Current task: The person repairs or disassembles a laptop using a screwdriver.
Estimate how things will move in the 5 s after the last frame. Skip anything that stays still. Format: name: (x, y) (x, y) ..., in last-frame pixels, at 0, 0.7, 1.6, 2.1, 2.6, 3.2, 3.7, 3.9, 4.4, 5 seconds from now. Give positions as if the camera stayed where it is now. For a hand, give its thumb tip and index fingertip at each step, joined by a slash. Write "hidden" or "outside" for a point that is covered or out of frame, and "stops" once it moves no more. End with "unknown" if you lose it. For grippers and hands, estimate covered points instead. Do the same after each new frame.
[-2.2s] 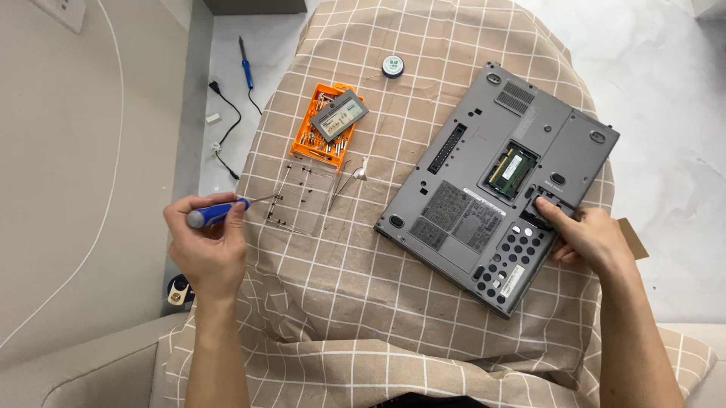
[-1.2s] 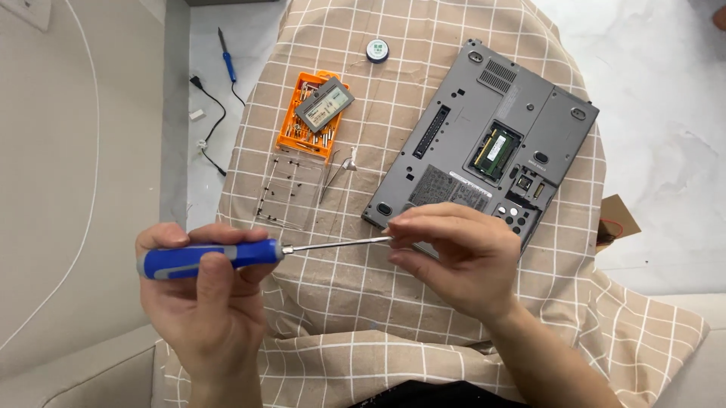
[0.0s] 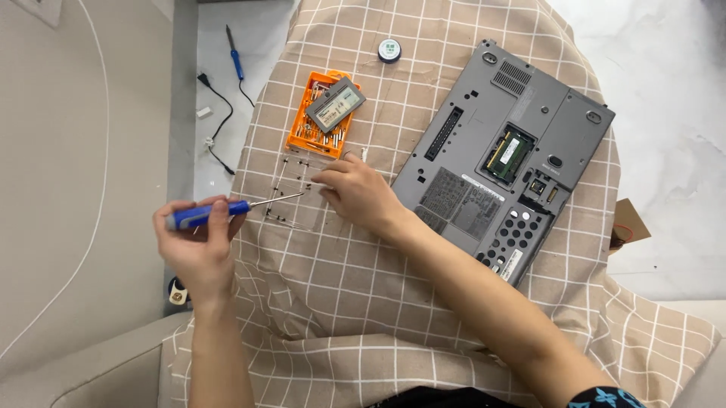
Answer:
blue and gray screwdriver: (222, 211) (226, 262) (256, 261) (344, 202) (357, 198) (378, 191) (377, 181) (375, 189) (374, 188) (370, 185)
tiny black screw: (309, 187) (379, 262) (401, 221) (381, 209) (383, 207) hidden hidden hidden hidden hidden
left hand: (222, 201)/(196, 201) (182, 270)/(174, 252) (272, 255)/(180, 265) (363, 207)/(335, 181) (375, 203)/(353, 179) (387, 202)/(400, 156) (385, 191)/(389, 149) (379, 187)/(397, 147) (391, 199)/(398, 154) (390, 198)/(391, 162)
right hand: (320, 193)/(314, 179) (389, 273)/(395, 256) (407, 239)/(418, 200) (395, 240)/(385, 180) (394, 239)/(385, 180) (380, 200)/(363, 173) (371, 204)/(368, 171) (376, 198)/(369, 175) (366, 205)/(365, 182) (363, 200)/(372, 182)

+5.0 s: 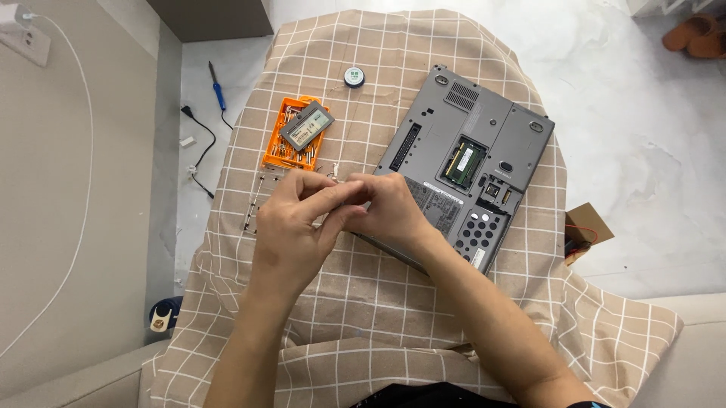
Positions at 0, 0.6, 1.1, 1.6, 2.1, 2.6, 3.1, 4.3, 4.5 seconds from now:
blue and gray screwdriver: (339, 200) (336, 198) hidden hidden hidden hidden (274, 198) (208, 229) (187, 237)
tiny black screw: hidden hidden hidden hidden hidden hidden (319, 209) (331, 214) (299, 216)
left hand: (356, 210)/(354, 177) (343, 205)/(344, 174) (354, 208)/(359, 184) (364, 219)/(375, 181) (356, 211)/(374, 174) (355, 214)/(370, 202) (289, 206)/(284, 177) (187, 220)/(155, 214) (164, 229)/(130, 223)
right hand: (335, 216)/(343, 199) (337, 224)/(332, 199) (343, 223)/(338, 196) (352, 231)/(346, 206) (346, 221)/(346, 193) (350, 222)/(355, 205) (356, 252)/(345, 202) (348, 241)/(338, 203) (311, 228)/(300, 211)

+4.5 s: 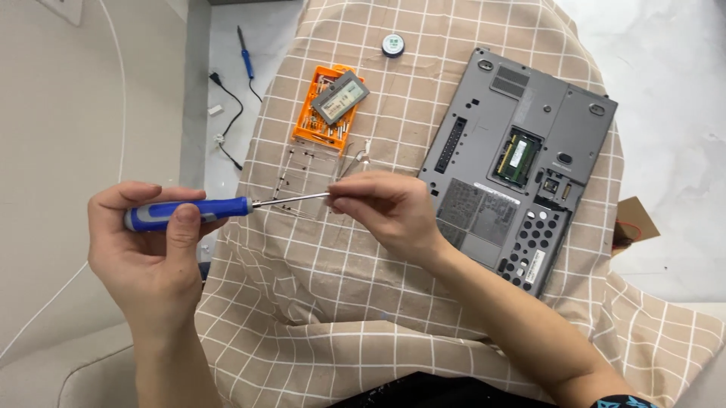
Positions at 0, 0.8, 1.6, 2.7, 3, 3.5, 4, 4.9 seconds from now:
blue and gray screwdriver: (213, 210) (232, 231) (294, 272) (387, 212) (387, 211) (385, 228) (425, 245) (408, 138)
gray laptop: (508, 175) (508, 175) (508, 175) (508, 175) (508, 175) (515, 175) (498, 141) (465, 219)
tiny black screw: (331, 194) hidden hidden (417, 224) (418, 224) (441, 242) (473, 251) hidden
left hand: (190, 201)/(154, 192) (209, 238)/(168, 235) (257, 294)/(216, 280) (400, 218)/(390, 197) (399, 217)/(390, 197) (390, 232)/(375, 205) (432, 255)/(422, 230) (425, 143)/(408, 112)
right hand: (341, 207)/(331, 189) (383, 179)/(385, 170) (468, 246)/(482, 211) (419, 211)/(417, 180) (418, 210)/(416, 178) (452, 219)/(448, 157) (421, 165)/(438, 107) (418, 280)/(400, 221)

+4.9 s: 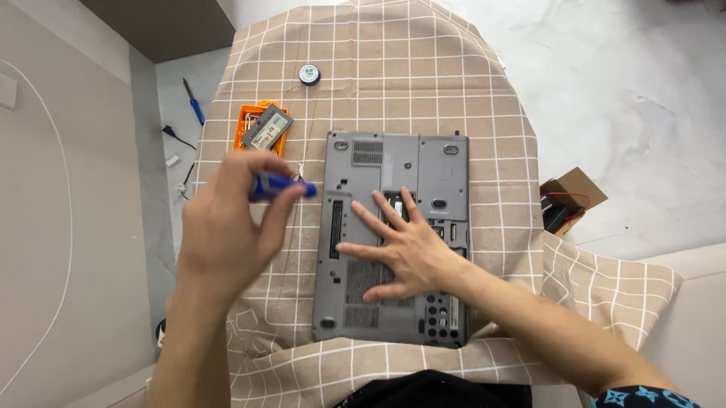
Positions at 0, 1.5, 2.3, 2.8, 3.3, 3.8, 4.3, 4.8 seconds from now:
blue and gray screwdriver: (284, 186) (301, 101) (310, 97) (311, 95) (311, 93) (310, 98) stops
left hand: (303, 185)/(275, 164) (310, 102)/(305, 78) (310, 100)/(316, 63) (315, 96)/(314, 65) (314, 102)/(310, 55) (318, 92)/(317, 61) (327, 98)/(329, 77) (321, 106)/(320, 68)
right hand: (366, 299)/(339, 246) (336, 145)/(335, 114) (309, 126)/(303, 111) (314, 124)/(310, 115) (313, 123)/(306, 108) (314, 117)/(311, 102) (320, 123)/(319, 101) (317, 126)/(316, 105)

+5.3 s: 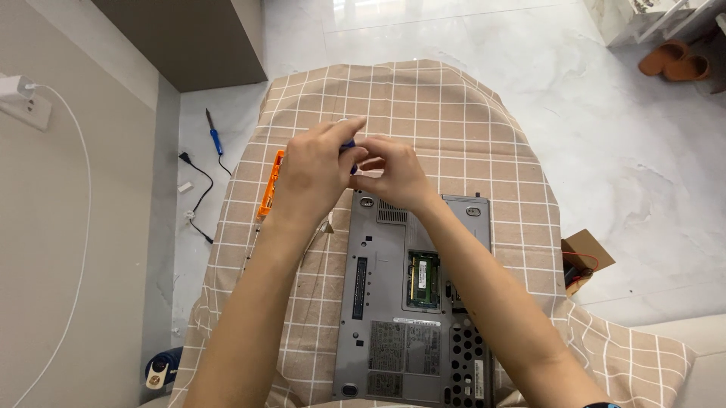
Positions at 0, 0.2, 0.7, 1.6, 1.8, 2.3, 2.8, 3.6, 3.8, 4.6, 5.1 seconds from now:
blue and gray screwdriver: (349, 152) (351, 146) (350, 151) (349, 158) (356, 152) (354, 144) (349, 143) (337, 151) (339, 152) (301, 164) (290, 166)
left hand: (362, 149)/(360, 116) (362, 151)/(361, 112) (367, 153)/(371, 127) (366, 154)/(368, 118) (363, 148)/(367, 126) (354, 156)/(349, 132) (352, 155)/(341, 126) (344, 162)/(333, 137) (345, 163)/(335, 139) (320, 160)/(299, 154) (309, 159)/(286, 154)
right hand: (351, 171)/(354, 155) (349, 170)/(345, 158) (349, 171)/(350, 158) (349, 174)/(344, 162) (344, 168)/(349, 155) (372, 197)/(365, 161) (357, 194)/(353, 182) (359, 205)/(358, 190) (360, 206)/(362, 185) (357, 204)/(355, 185) (358, 198)/(356, 182)

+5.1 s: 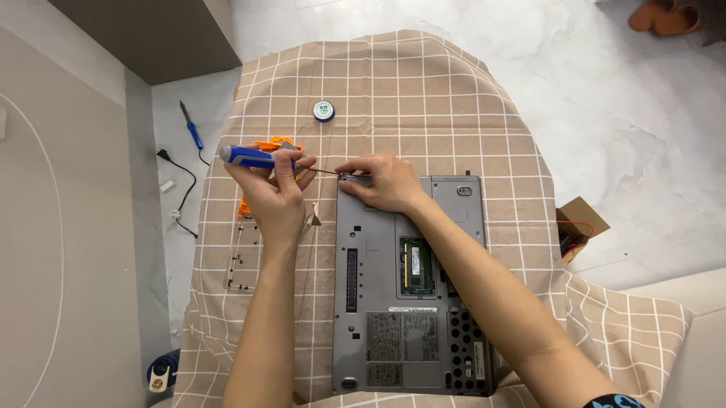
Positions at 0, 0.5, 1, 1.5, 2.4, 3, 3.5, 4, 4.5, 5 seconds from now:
blue and gray screwdriver: (265, 160) (276, 157) (309, 154) (281, 165) (290, 158) (307, 154) (300, 149) (316, 154) (326, 151) (332, 139)
tiny black screw: (340, 173) (344, 175) (350, 168) (356, 160) (352, 163) (353, 166) (345, 174) (343, 181) hidden hidden
left hand: (285, 151)/(261, 147) (297, 148)/(272, 143) (331, 153)/(307, 145) (305, 157)/(283, 151) (321, 151)/(296, 145) (333, 156)/(319, 144) (324, 155)/(301, 133) (334, 161)/(315, 140) (342, 159)/(318, 135) (347, 143)/(332, 112)
right hand: (342, 186)/(338, 171) (346, 181)/(349, 173) (350, 176)/(352, 169) (362, 164)/(358, 158) (359, 165)/(355, 161) (358, 170)/(354, 164) (348, 185)/(345, 161) (342, 207)/(345, 166) (343, 200)/(342, 169) (343, 179)/(344, 173)

